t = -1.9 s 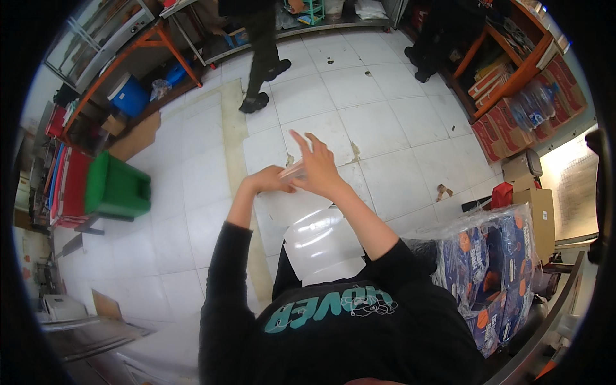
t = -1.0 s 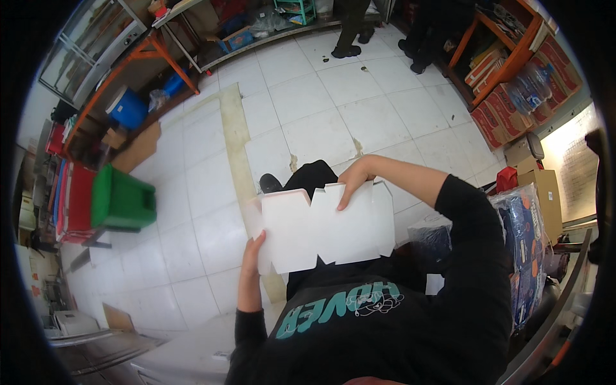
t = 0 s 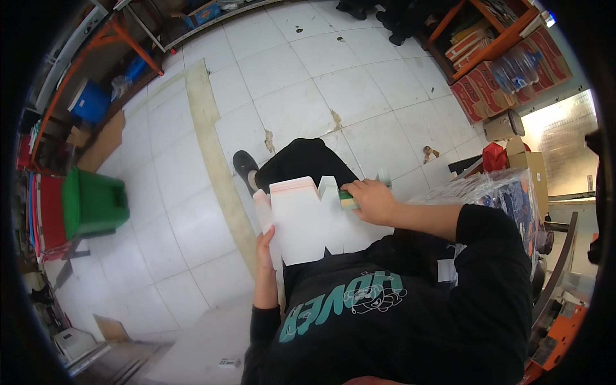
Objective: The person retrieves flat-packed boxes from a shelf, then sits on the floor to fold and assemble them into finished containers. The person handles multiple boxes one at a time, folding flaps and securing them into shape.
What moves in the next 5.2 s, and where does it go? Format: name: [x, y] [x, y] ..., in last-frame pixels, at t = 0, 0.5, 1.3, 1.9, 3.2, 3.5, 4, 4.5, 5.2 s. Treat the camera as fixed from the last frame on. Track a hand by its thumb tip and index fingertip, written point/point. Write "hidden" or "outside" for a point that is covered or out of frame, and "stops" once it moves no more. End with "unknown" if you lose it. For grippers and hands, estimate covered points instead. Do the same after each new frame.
stack of flat white box blanks: [327, 219] [323, 204] [339, 207] [342, 200] [305, 256] [308, 258] [311, 265] [312, 247] [274, 217]
left hand: [270, 225]/[278, 221] [267, 216]/[272, 209] [287, 203]/[289, 197] [287, 184]/[292, 184] [266, 281]/[262, 212] [259, 301]/[269, 264] [297, 305]/[263, 254] [313, 297]/[273, 257] [191, 196]/[206, 173]
right hand: [353, 208]/[346, 191] [324, 178]/[310, 136] [299, 201]/[305, 187] [300, 184]/[310, 169] [339, 247]/[321, 235] [335, 238]/[322, 222] [336, 241]/[332, 232] [325, 213]/[317, 201] [300, 165]/[285, 152]

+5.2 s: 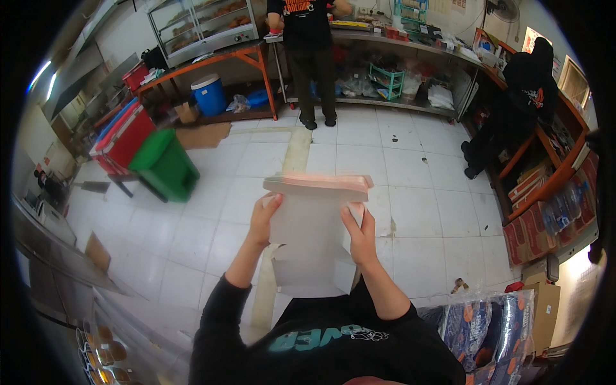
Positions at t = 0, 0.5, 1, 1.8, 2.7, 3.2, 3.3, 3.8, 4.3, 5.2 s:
stack of flat white box blanks: [314, 236] [329, 253] [321, 246] [351, 237] [356, 268] [351, 282] [349, 286] [346, 290] stops
left hand: [276, 195]/[289, 193] [295, 219]/[296, 212] [297, 219]/[301, 212] [321, 244]/[323, 232] [336, 253]/[336, 239] [336, 265]/[336, 249] [324, 268]/[327, 256] [332, 279]/[326, 277] [333, 276]/[334, 267] [336, 279]/[329, 270]
right hand: [344, 208]/[340, 202] [351, 249]/[357, 227] [311, 272]/[340, 240] [403, 223]/[389, 214] [396, 261]/[418, 245] [350, 263]/[351, 246] [347, 263]/[347, 246] [344, 268]/[344, 257] [344, 266]/[344, 260] [344, 270]/[343, 264]

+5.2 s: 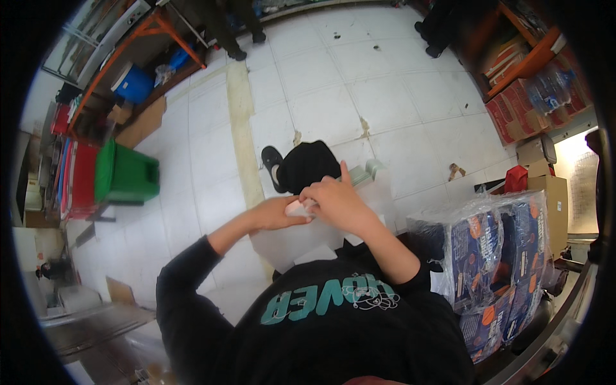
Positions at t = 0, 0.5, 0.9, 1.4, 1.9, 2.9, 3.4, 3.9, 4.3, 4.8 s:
stack of flat white box blanks: [325, 229] [323, 225] [320, 229] [320, 228] [325, 224] [335, 222] [333, 215] [320, 213] [318, 211] [358, 187]
left hand: [310, 222]/[300, 211] [302, 216]/[297, 198] [304, 219]/[299, 203] [305, 219]/[297, 222] [303, 213]/[293, 214] [303, 225]/[300, 212] [309, 225]/[304, 214] [296, 207]/[295, 201] [289, 206]/[288, 197] [325, 194]/[326, 194]
right hand: [314, 209]/[309, 202] [312, 204]/[310, 192] [308, 210]/[307, 199] [305, 209]/[301, 199] [304, 199]/[298, 193] [259, 236]/[275, 231] [269, 241]/[280, 232] [342, 184]/[354, 158] [362, 193]/[377, 166] [364, 216]/[398, 196]

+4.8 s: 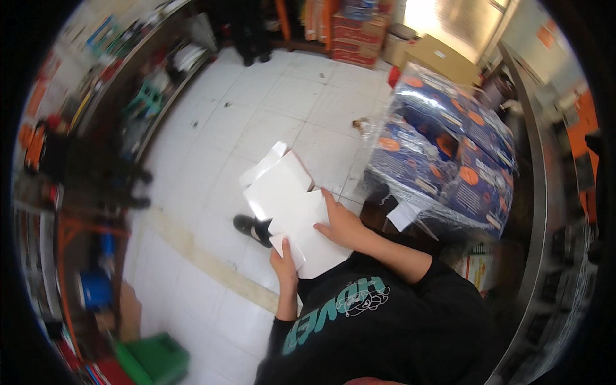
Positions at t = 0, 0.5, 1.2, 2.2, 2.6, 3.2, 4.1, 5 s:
stack of flat white box blanks: [296, 212] [385, 140] [419, 133] [416, 137] stops
orange, green and white food box: hidden hidden [427, 138] [313, 161] [286, 218] [287, 190] [301, 214] [332, 234]
left hand: [282, 240]/[284, 238] [353, 208]/[345, 178] [366, 148]/[371, 139] [276, 247]/[272, 218] [292, 251]/[293, 246] [304, 244]/[304, 242] [300, 244]/[287, 233] [299, 256]/[296, 256]
right hand: [317, 224]/[323, 188] [434, 182]/[459, 143] [413, 211]/[419, 196] [340, 254]/[328, 246] [314, 253]/[318, 246] [312, 236]/[307, 234] [309, 236]/[308, 226] [312, 237]/[306, 233]

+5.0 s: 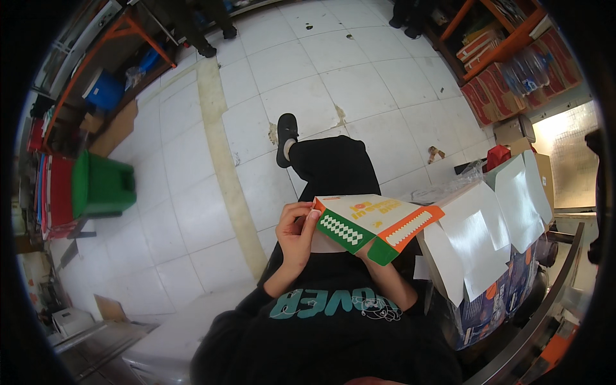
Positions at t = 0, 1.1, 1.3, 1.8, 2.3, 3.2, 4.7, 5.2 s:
orange, green and white food box: [361, 223] [347, 215] [354, 224] [358, 226] [331, 234] [314, 223] [297, 221] [292, 219]
left hand: [317, 214]/[315, 212] [330, 218]/[326, 211] [325, 216]/[323, 211] [317, 230]/[325, 197] [291, 202]/[275, 195] [332, 219]/[331, 214] [312, 213]/[309, 199] [311, 213]/[306, 200]
right hand: [342, 209]/[338, 200] [348, 216]/[353, 206] [332, 226]/[338, 222] [333, 223]/[335, 207] [354, 205]/[362, 201] [346, 218]/[347, 210] [335, 222]/[330, 215] [333, 221]/[328, 211]

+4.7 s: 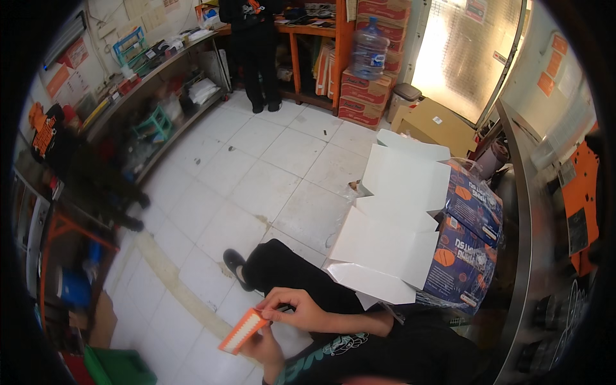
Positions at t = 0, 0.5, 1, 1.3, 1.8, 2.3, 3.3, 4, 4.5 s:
orange, green and white food box: [248, 329] [244, 330] [235, 315] [234, 300] [233, 316] [251, 332] [258, 288] [266, 309] [269, 304]
left hand: [260, 317]/[251, 310] [258, 318]/[249, 312] [237, 319]/[231, 308] [210, 329]/[212, 307] [244, 314]/[228, 307] [262, 321]/[245, 312] [295, 300]/[293, 300] [291, 301]/[293, 296] [285, 307]/[283, 295]
right hand: [267, 315]/[262, 313] [266, 315]/[259, 311] [266, 326]/[249, 313] [276, 305]/[269, 290] [271, 307]/[267, 297] [269, 306]/[268, 300] [293, 286]/[290, 274] [291, 291]/[290, 288] [295, 291]/[296, 284]

